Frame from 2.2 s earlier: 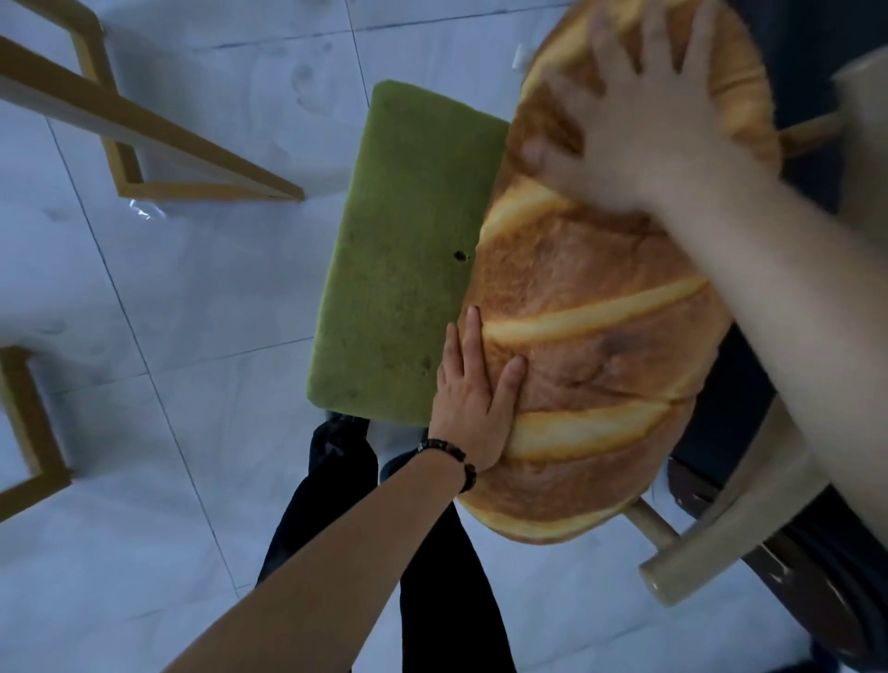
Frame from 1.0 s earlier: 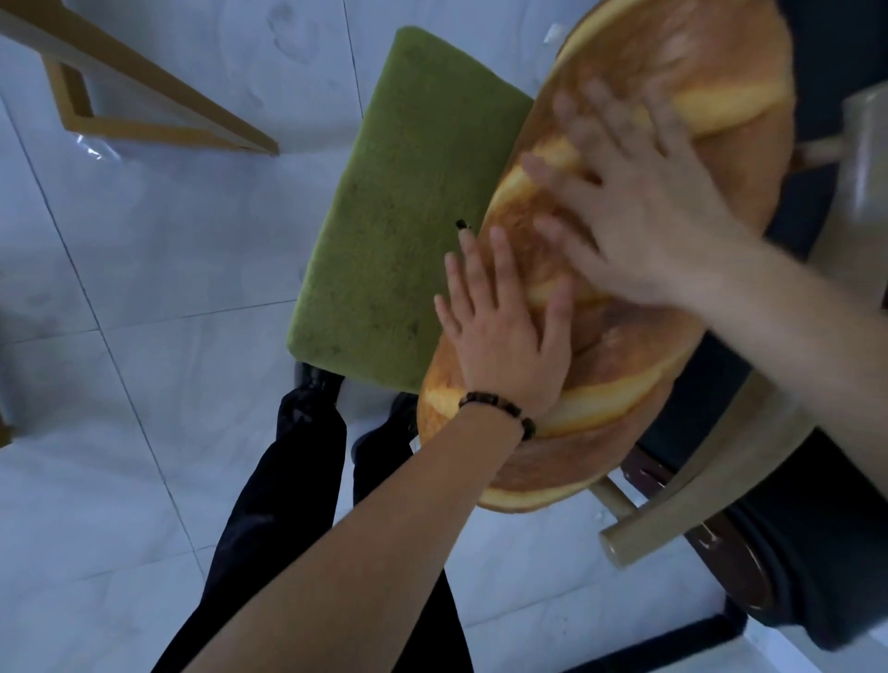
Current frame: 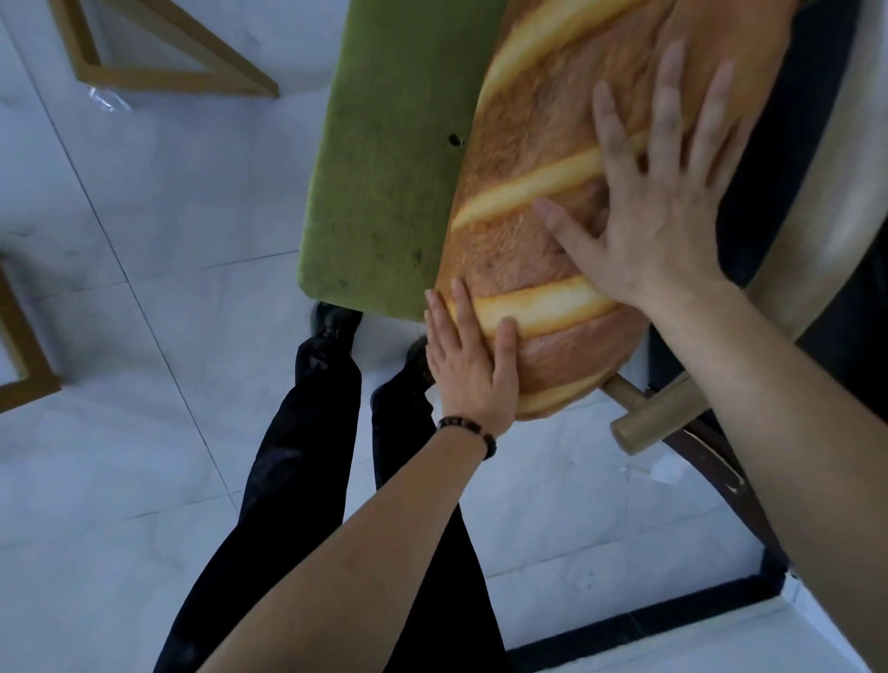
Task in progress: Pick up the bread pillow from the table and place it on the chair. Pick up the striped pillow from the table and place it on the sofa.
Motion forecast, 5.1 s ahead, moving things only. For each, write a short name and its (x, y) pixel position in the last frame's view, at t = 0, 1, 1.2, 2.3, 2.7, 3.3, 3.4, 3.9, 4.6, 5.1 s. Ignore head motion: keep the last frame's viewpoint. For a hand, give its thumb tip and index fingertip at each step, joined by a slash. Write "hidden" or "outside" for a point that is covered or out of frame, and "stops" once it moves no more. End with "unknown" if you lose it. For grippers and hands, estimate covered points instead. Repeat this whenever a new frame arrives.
bread-shaped pillow: (604, 160) (571, 192) stops

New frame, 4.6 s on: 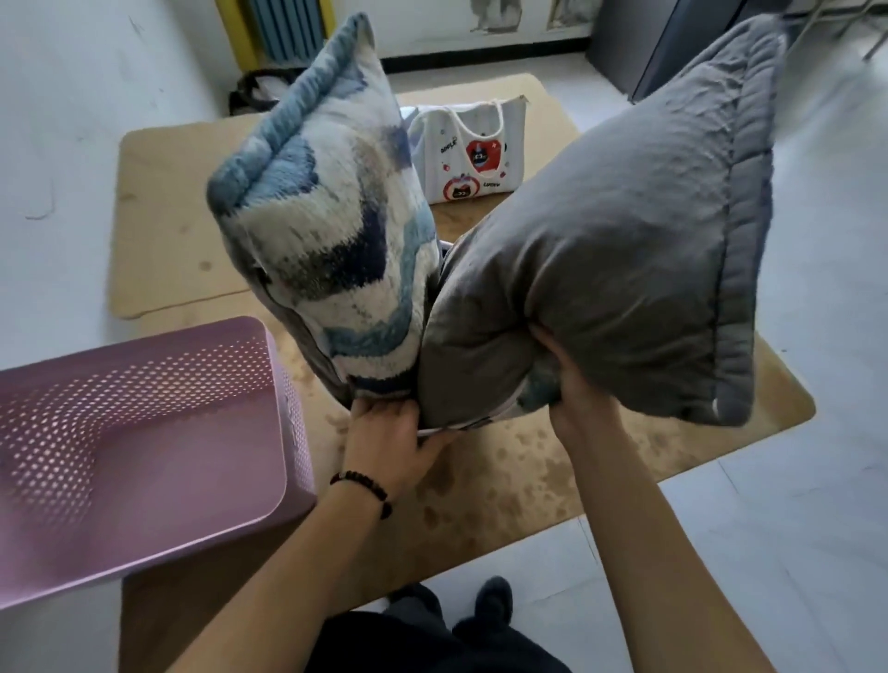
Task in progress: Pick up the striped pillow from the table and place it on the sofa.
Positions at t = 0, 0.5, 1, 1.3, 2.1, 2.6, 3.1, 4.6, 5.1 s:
zigzag striped pillow with gray back: (604, 264) (871, 79) outside outside hidden hidden hidden hidden hidden
left hand: (452, 427)/(412, 435) (471, 422)/(419, 435) (809, 328)/(785, 278) outside/(861, 602) unknown
right hand: (521, 333)/(534, 318) outside outside outside unknown

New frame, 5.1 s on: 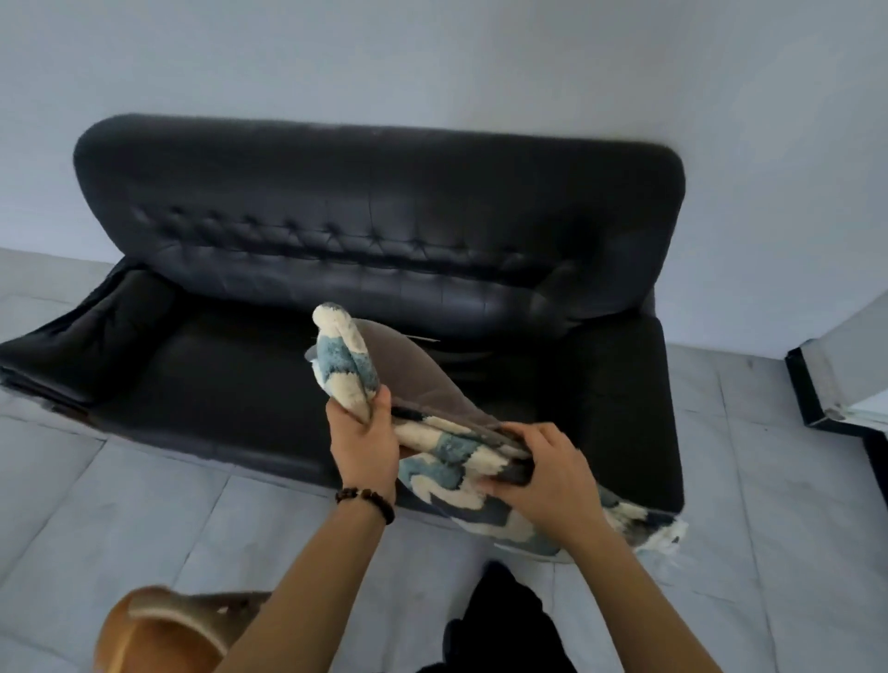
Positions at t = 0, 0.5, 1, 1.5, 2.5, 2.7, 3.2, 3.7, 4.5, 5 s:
zigzag striped pillow with gray back: (451, 437) (401, 314) (415, 312) (417, 329) (406, 315) (411, 316) (402, 310) (415, 314) stops
left hand: (383, 385)/(363, 391) (320, 292)/(315, 304) (375, 314)/(366, 303) (383, 311)/(377, 304) (328, 307)/(314, 305) (338, 292)/(339, 296) (349, 290)/(334, 284) (394, 298)/(393, 280) (384, 309)/(378, 287) (335, 354)/(333, 356)
right hand: (476, 483)/(498, 428) (475, 342)/(471, 319) (447, 334)/(464, 320) (456, 318)/(464, 296) (451, 317)/(494, 328) (458, 323)/(477, 329) (450, 314)/(482, 315) (449, 324)/(465, 296) (441, 361)/(438, 332) (400, 356)/(402, 326)

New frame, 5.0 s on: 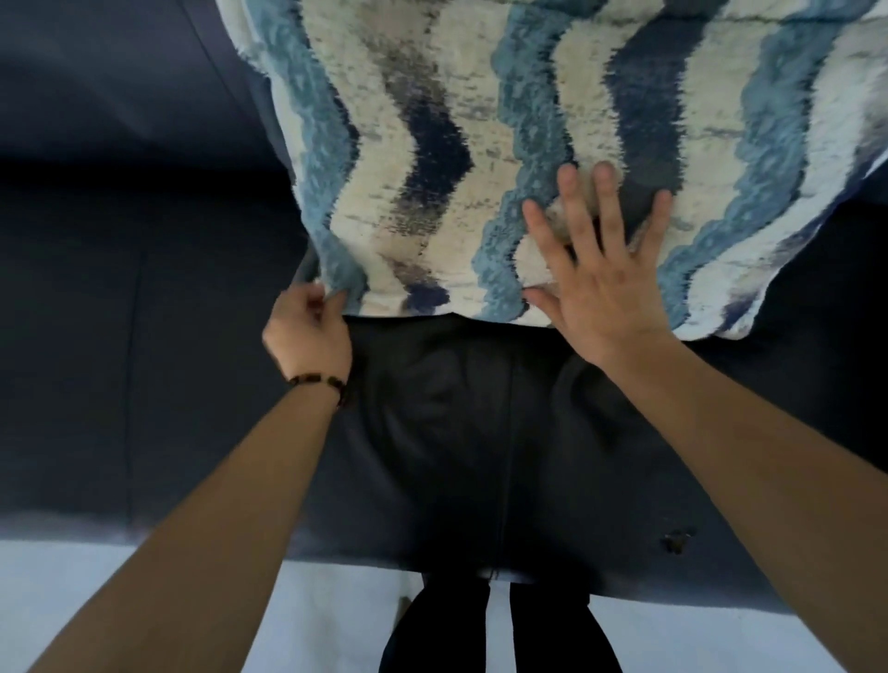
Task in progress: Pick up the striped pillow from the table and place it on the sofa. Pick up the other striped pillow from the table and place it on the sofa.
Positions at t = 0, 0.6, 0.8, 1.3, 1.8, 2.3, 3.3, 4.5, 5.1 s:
zigzag striped pillow with gray back: (569, 146) (543, 174) (545, 169) (557, 163) (638, 168) (638, 168) hidden hidden hidden
left hand: (337, 298)/(331, 301) (321, 305)/(315, 302) (421, 271)/(330, 222) (436, 293)/(432, 166) unknown
right hand: (530, 287)/(540, 197) (711, 327)/(722, 245) (614, 326)/(639, 245) (709, 307)/(809, 184) unknown

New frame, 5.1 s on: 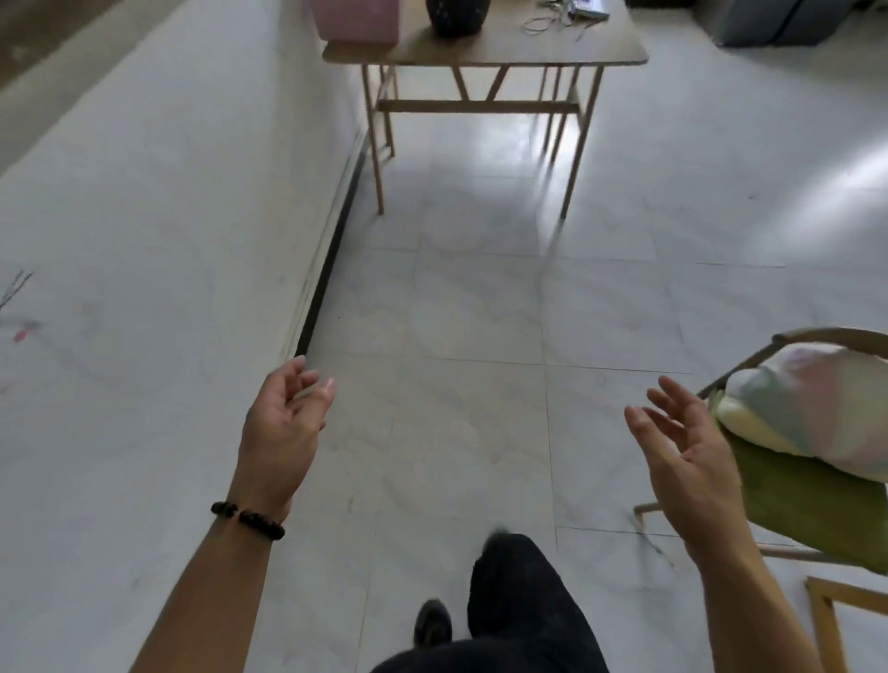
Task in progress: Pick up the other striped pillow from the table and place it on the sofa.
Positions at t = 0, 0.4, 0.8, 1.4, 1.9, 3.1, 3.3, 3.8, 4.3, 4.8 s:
zigzag striped pillow with teal edge: hidden outside outside outside outside outside outside outside outside (693, 132)
left hand: (325, 381)/(306, 356) (415, 145)/(406, 137) (423, 59)/(417, 53) outside outside outside outside outside outside (686, 29)/(710, 81)
right hand: (634, 408)/(659, 373) (589, 168)/(605, 155) (535, 54)/(545, 48) outside outside outside outside outside outside (615, 110)/(633, 134)

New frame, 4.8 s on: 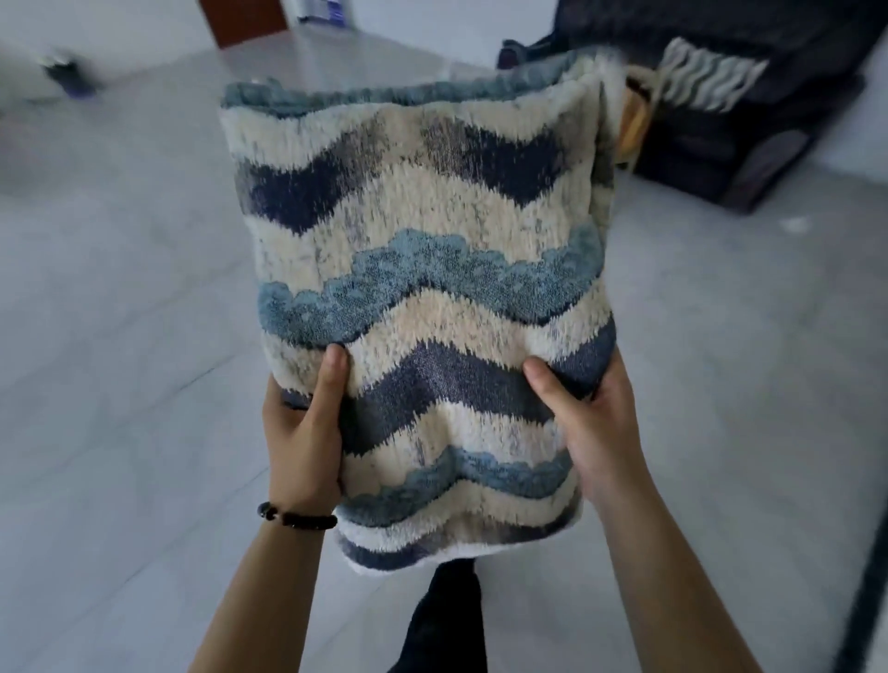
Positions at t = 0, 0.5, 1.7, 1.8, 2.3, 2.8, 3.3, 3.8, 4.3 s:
zigzag striped pillow with teal edge: (433, 316) (780, 93) outside outside outside outside outside outside (604, 9)
left hand: (338, 350)/(330, 340) (692, 105)/(690, 110) outside outside outside outside outside outside outside
right hand: (527, 365)/(561, 313) (819, 144)/(872, 133) outside outside outside outside outside outside (623, 10)/(626, 9)

